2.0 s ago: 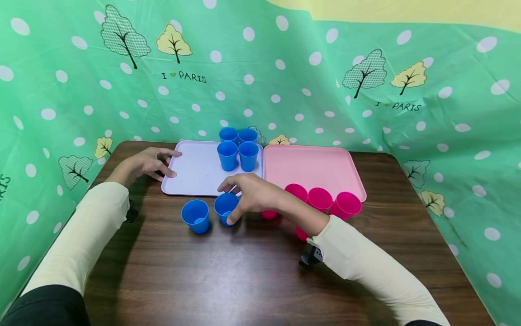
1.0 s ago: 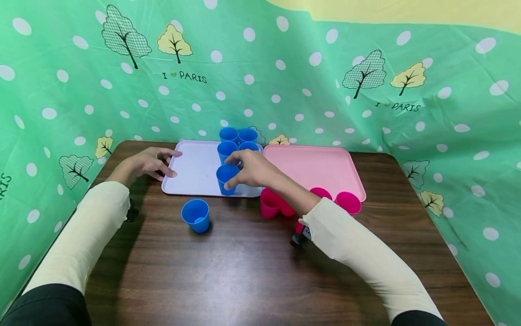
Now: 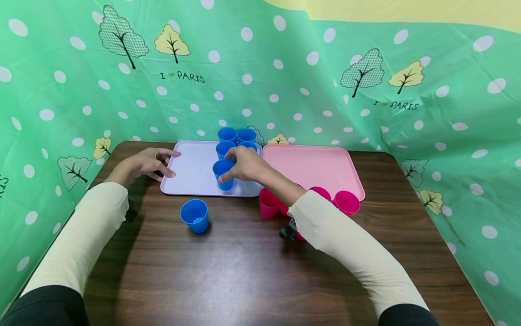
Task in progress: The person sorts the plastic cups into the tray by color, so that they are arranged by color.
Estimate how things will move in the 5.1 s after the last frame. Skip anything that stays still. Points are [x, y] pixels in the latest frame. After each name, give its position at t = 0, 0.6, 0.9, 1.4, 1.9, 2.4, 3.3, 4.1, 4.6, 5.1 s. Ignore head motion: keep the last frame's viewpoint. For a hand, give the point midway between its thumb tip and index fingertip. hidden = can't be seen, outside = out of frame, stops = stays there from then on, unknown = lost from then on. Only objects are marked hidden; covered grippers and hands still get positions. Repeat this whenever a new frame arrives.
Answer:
blue plastic cup: [195, 216] [195, 216] [195, 216] [195, 216] [195, 216] [194, 214] [205, 211] [236, 174] [253, 167] [249, 174]
right hand: [229, 168] [233, 168] [230, 171] [216, 188] [203, 208] [199, 214] [210, 206] [241, 169] [261, 161] [256, 168]

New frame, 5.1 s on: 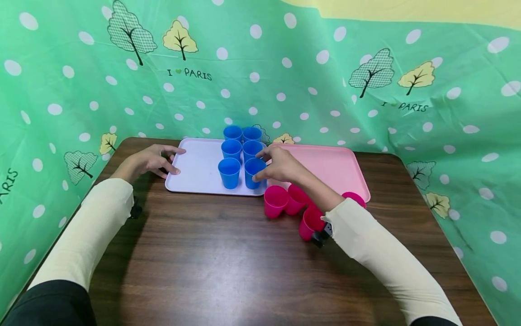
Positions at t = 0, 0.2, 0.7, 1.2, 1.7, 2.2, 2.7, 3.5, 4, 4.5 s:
left hand: [188, 162] [187, 163] [187, 163] [186, 164] [187, 164] [186, 154] [181, 150] [182, 156] [199, 172] [234, 194]
right hand: [262, 167] [260, 168] [265, 166] [287, 156] [320, 154] [348, 158] [366, 162] [362, 171] [361, 176] [362, 176]

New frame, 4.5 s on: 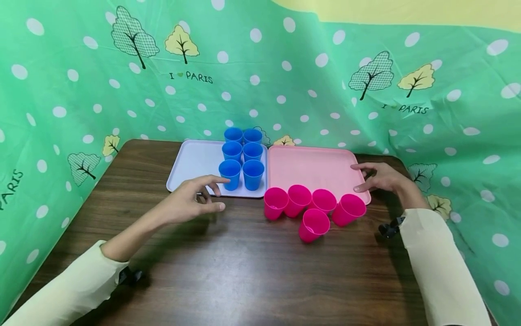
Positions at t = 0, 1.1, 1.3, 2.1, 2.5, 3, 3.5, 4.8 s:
pink plastic cup: [276, 203] [276, 203] [276, 203] [274, 201] [270, 192] [279, 180] [287, 165] [304, 160]
left hand: [234, 196] [277, 202] [280, 202] [282, 200] [279, 191] [287, 178] [296, 163] [310, 157]

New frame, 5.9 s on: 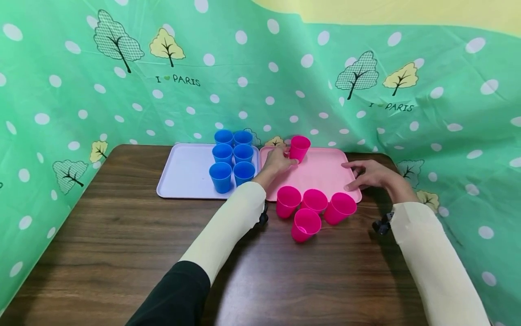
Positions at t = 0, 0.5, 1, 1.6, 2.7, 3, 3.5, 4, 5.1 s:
left hand: [302, 155] [305, 155] [305, 154] [306, 153] [318, 158] [316, 163] [306, 177] [300, 188] [296, 192]

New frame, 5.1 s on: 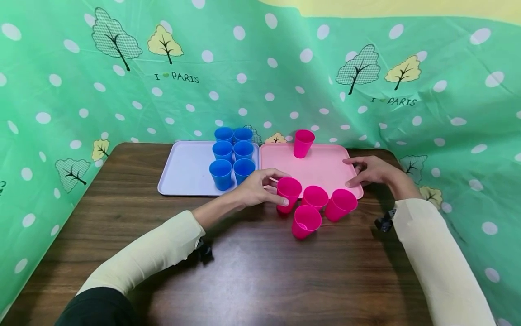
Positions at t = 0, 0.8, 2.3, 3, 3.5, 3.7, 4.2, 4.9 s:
pink plastic cup: [288, 195] [293, 176] [283, 149] [282, 142] stops
left hand: [297, 189] [304, 171] [291, 152] [288, 145] [290, 146] [291, 147] [288, 147] [294, 155]

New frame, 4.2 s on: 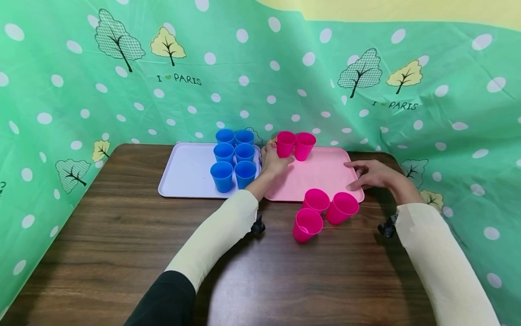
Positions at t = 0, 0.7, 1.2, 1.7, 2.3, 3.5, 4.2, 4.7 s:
pink plastic cup: [308, 225] [308, 225] [308, 225] [308, 225] [308, 225] [308, 225] [300, 209] [299, 191]
left hand: [289, 149] [295, 158] [305, 165] [311, 177] [312, 199] [313, 223] [305, 206] [303, 187]

